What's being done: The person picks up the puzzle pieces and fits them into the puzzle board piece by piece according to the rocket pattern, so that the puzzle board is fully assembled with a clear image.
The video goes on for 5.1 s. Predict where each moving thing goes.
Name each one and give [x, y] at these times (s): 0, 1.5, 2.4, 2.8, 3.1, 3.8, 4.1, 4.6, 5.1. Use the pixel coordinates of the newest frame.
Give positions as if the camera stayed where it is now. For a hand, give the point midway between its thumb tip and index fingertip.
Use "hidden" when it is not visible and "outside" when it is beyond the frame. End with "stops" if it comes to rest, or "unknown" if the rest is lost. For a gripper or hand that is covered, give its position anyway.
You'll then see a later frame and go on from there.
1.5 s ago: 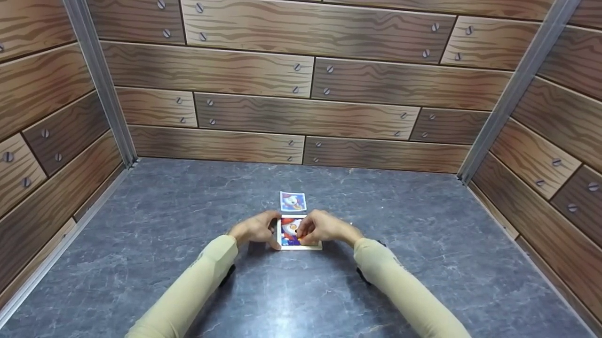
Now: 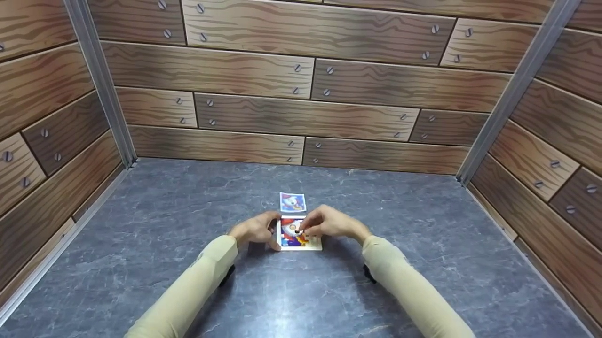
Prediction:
right hand: [312, 236] [365, 239] [386, 250] [385, 253] [386, 254] [384, 253] [384, 253] [385, 251] [385, 248]

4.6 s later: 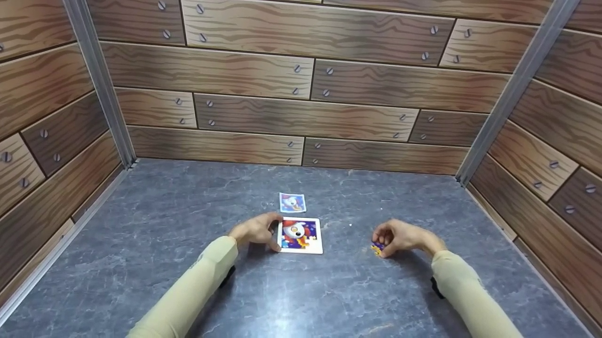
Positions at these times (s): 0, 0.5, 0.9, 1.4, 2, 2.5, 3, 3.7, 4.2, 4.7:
yellow and purple puzzle piece: [378, 249] [378, 245] [373, 242] [363, 244] [345, 244] [336, 245] [328, 243] [317, 242] stops
right hand: [385, 251] [385, 248] [380, 241] [368, 243] [353, 244] [346, 244] [337, 242] [327, 242] [323, 242] [322, 245]

